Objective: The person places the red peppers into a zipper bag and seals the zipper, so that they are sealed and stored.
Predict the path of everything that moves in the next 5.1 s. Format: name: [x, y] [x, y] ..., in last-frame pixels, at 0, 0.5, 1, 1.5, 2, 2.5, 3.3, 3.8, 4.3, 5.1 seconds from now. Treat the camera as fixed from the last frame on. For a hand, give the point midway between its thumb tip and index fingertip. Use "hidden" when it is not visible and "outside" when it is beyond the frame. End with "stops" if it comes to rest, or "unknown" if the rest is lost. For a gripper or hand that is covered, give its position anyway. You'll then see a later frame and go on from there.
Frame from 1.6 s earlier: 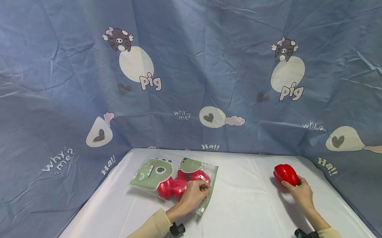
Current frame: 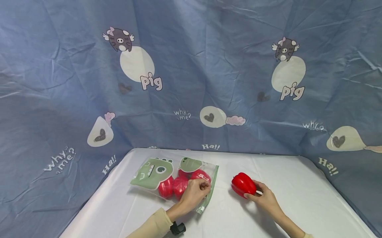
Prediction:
red bell pepper: [244, 185] [232, 188] [221, 192] [218, 193] [215, 190] [207, 188] [200, 182] stops
left hand: [206, 188] [206, 187] [206, 187] [206, 186] [206, 186] [207, 186] [207, 187] [206, 187] [207, 188] [197, 215]
right hand: [244, 187] [233, 190] [222, 194] [218, 194] [214, 191] [209, 189] [203, 189] [203, 189] [208, 190] [204, 209]

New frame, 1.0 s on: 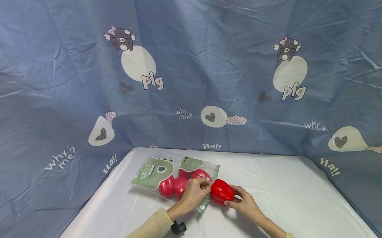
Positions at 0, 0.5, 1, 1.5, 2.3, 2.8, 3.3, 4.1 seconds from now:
red bell pepper: [222, 192] [219, 193] [216, 190] [208, 188] [201, 181] stops
left hand: [207, 187] [207, 186] [207, 186] [208, 186] [208, 187] [207, 187] [208, 188] [198, 215]
right hand: [223, 194] [219, 194] [215, 190] [210, 189] [204, 189] [204, 188] [209, 190] [205, 209]

